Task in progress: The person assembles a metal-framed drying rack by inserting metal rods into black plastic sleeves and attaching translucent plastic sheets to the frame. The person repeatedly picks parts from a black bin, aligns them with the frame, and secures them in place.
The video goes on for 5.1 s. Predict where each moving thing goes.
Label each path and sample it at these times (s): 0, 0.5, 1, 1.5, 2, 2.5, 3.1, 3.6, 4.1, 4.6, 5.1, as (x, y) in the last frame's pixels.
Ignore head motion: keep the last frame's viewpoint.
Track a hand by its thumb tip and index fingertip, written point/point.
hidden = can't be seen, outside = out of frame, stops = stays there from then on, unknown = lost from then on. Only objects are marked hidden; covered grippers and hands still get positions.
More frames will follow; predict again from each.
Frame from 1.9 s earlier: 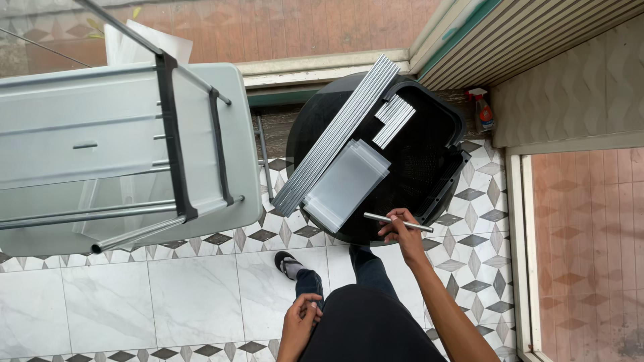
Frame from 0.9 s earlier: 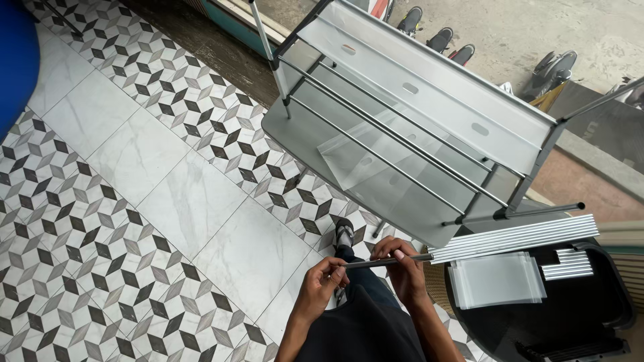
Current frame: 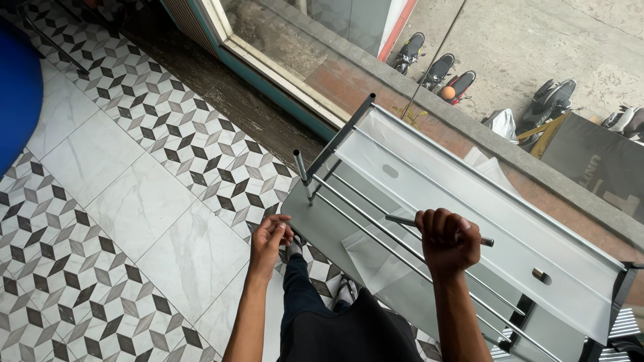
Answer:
short metal tube: (440, 229) (393, 91) (383, 74) (370, 69) (363, 64) (368, 55) stops
left hand: (284, 224)/(290, 219) (342, 107)/(346, 95) (362, 92)/(367, 84) (361, 89)/(363, 85) (358, 91)/(360, 86) (335, 114)/(342, 113) (324, 173)/(328, 165) (305, 180)/(307, 174) (335, 277)/(343, 273) outside outside
right hand: (463, 220)/(455, 243) (409, 77)/(401, 105) (391, 52)/(385, 76) (369, 46)/(365, 75) (365, 51)/(364, 78) (366, 91)/(376, 82) (363, 197)/(360, 190) (384, 237)/(378, 232) outside outside outside

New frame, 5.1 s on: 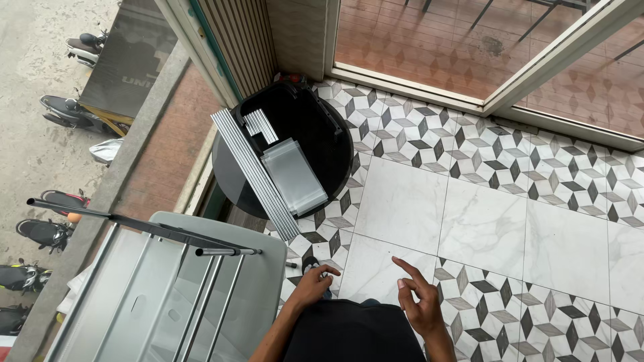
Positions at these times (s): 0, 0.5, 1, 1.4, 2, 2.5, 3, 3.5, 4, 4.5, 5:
translucent plastic sheet: (295, 177) (295, 177) (295, 177) (295, 174) (298, 175) (298, 164) (290, 160) (271, 150) (112, 112) (108, 120) (113, 121)
left hand: (330, 279)/(337, 274) (306, 247)/(311, 242) (319, 217)/(318, 213) (326, 203)/(321, 210) (308, 186)/(312, 189) (298, 195)/(283, 194) (270, 191)/(264, 194) (193, 210)/(138, 184) outside outside (19, 119)/outside
right hand: (400, 281)/(395, 259) (328, 222)/(319, 221) (300, 161)/(294, 161) (293, 147)/(283, 138) (290, 137)/(287, 136) (306, 125)/(302, 123) (297, 125)/(289, 116) (289, 131)/(288, 124) (211, 162)/(209, 141) (186, 173)/(186, 158) (166, 172)/(168, 162)

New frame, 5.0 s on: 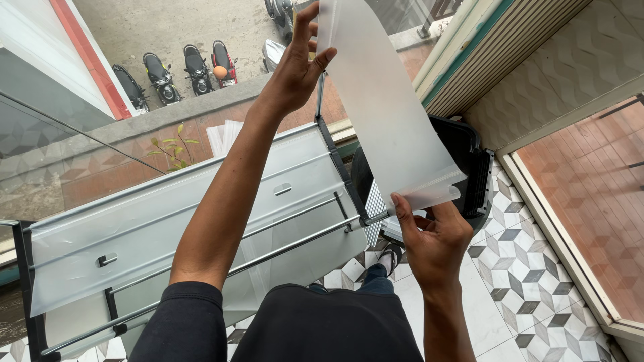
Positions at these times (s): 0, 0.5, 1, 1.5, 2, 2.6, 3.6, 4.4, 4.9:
translucent plastic sheet: (385, 109) (388, 109) (392, 105) (391, 110) (379, 112) (369, 113) (384, 110) stops
left hand: (335, 52)/(322, 10) (337, 51)/(333, 23) (334, 53)/(332, 28) (332, 59)/(330, 34) (322, 92)/(303, 44) (398, 221)/(387, 179) (390, 215)/(395, 192) (394, 211)/(393, 189) (391, 216)/(393, 192)
right hand: (397, 199)/(405, 191) (395, 198)/(406, 187) (401, 190)/(415, 172) (399, 192)/(412, 176) (399, 197)/(402, 183) (393, 213)/(394, 189) (390, 209)/(395, 183) (390, 203)/(398, 189) (384, 231)/(386, 217)

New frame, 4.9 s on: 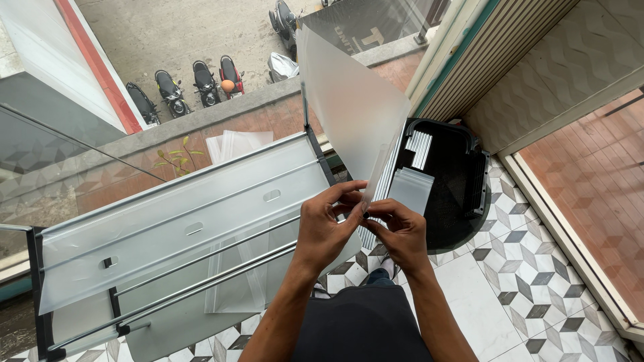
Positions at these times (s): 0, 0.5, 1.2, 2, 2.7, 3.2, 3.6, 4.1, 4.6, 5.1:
translucent plastic sheet: (354, 111) (352, 112) (351, 111) (361, 118) (367, 118) (369, 117) (369, 115) (364, 113) stops
left hand: (366, 207)/(367, 184) (370, 210)/(369, 189) (364, 209)/(361, 189) (366, 221)/(365, 213) (370, 221)/(367, 208) (367, 219)/(365, 211) (371, 218)/(367, 208) (370, 217)/(368, 207) stops
right hand: (364, 224)/(365, 210) (365, 220)/(364, 210) (364, 197)/(368, 190) (376, 201)/(379, 193) (381, 200)/(382, 193) (381, 200)/(382, 193) (381, 200)/(382, 193) (381, 197)/(378, 196) (379, 195)/(376, 197) (379, 197)/(375, 202)

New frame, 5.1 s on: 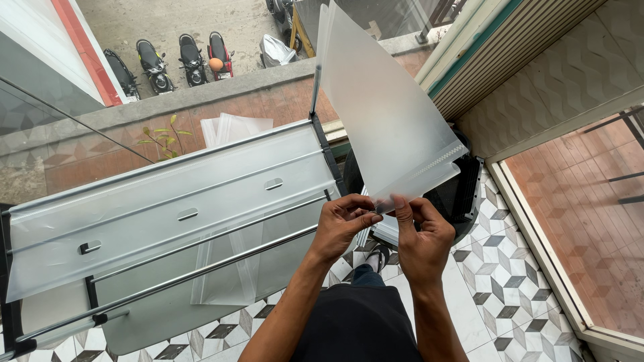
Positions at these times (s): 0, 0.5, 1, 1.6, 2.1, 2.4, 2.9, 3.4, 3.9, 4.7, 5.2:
translucent plastic sheet: (385, 111) (380, 111) (373, 113) (349, 143) (343, 144) (349, 146) (351, 142) (359, 131) (351, 137) (351, 143) (352, 143)
left hand: (377, 218)/(377, 207) (375, 217)/(376, 205) (372, 224)/(364, 194) (389, 237)/(373, 206) (391, 226)/(376, 216) (396, 230)/(382, 221) (401, 226)/(386, 216) (400, 218)/(388, 210) (395, 216)/(383, 218) (384, 213)/(375, 217) (386, 215)/(376, 219)
right hand: (397, 200)/(390, 205) (391, 207)/(388, 207) (377, 213)/(386, 212) (368, 223)/(381, 223) (396, 214)/(389, 203) (373, 127)/(363, 119) (341, 75)/(327, 71) (335, 93)/(324, 90) (316, 48)/(327, 78) (314, 63)/(326, 92) (318, 60)/(327, 88)

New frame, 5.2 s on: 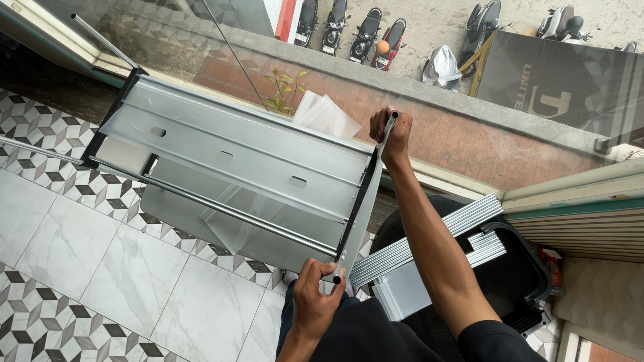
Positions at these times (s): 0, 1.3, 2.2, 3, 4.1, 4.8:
translucent plastic sheet: (365, 196) (367, 202) (358, 223) stops
left hand: (344, 276)/(332, 272) (348, 266)/(338, 268) (341, 291)/(324, 271) (306, 345)/(312, 337) (406, 342)/(382, 361) (387, 325)/(375, 351)
right hand: (390, 105)/(384, 133) (393, 110)/(385, 140) (424, 187)/(411, 185) outside (471, 318)/(465, 320) (480, 266)/(479, 272)

